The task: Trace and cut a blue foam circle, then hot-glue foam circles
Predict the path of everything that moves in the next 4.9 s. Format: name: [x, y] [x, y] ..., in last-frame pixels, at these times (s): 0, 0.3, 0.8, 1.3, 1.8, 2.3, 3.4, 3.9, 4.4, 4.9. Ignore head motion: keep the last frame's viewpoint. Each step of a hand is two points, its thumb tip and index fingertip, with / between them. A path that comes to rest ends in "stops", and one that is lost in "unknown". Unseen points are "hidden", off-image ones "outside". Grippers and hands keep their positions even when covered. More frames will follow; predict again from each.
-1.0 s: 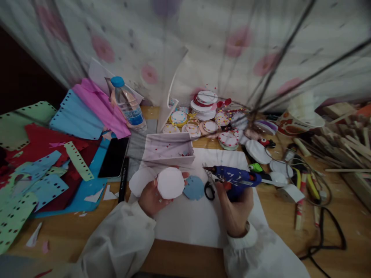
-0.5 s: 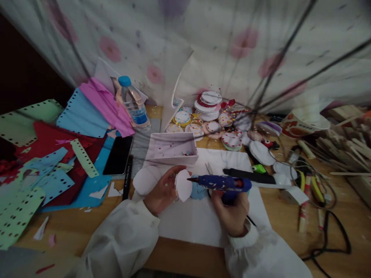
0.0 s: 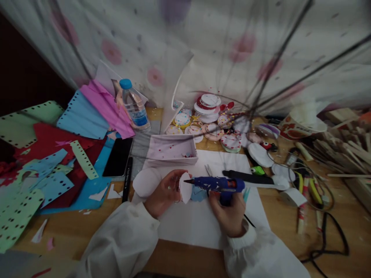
blue hot glue gun: [220, 185] [219, 185] [217, 185] [218, 185] [217, 187] [217, 189] [216, 190] stops
round craft piece with white foam circle top: [184, 187] [184, 187] [184, 187] [184, 187] [183, 186] [182, 186] [181, 183] [180, 180] stops
left hand: [182, 195]/[186, 172] [182, 194]/[187, 172] [182, 193]/[186, 172] [181, 195]/[187, 172] [181, 188]/[187, 172] [180, 189]/[186, 172] [177, 184]/[183, 171] [174, 180]/[180, 169] [171, 177]/[179, 169] [169, 174]/[178, 169]

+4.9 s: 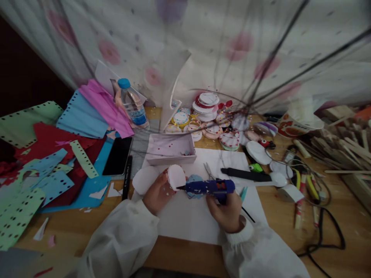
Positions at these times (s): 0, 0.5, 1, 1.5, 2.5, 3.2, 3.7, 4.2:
right hand: [212, 192]/[213, 188] [212, 191]/[214, 188] [212, 190]/[215, 187] [213, 189]/[215, 187] [214, 189]/[216, 187] [214, 188]/[216, 183] [215, 188]/[216, 182] [215, 186]/[217, 180]

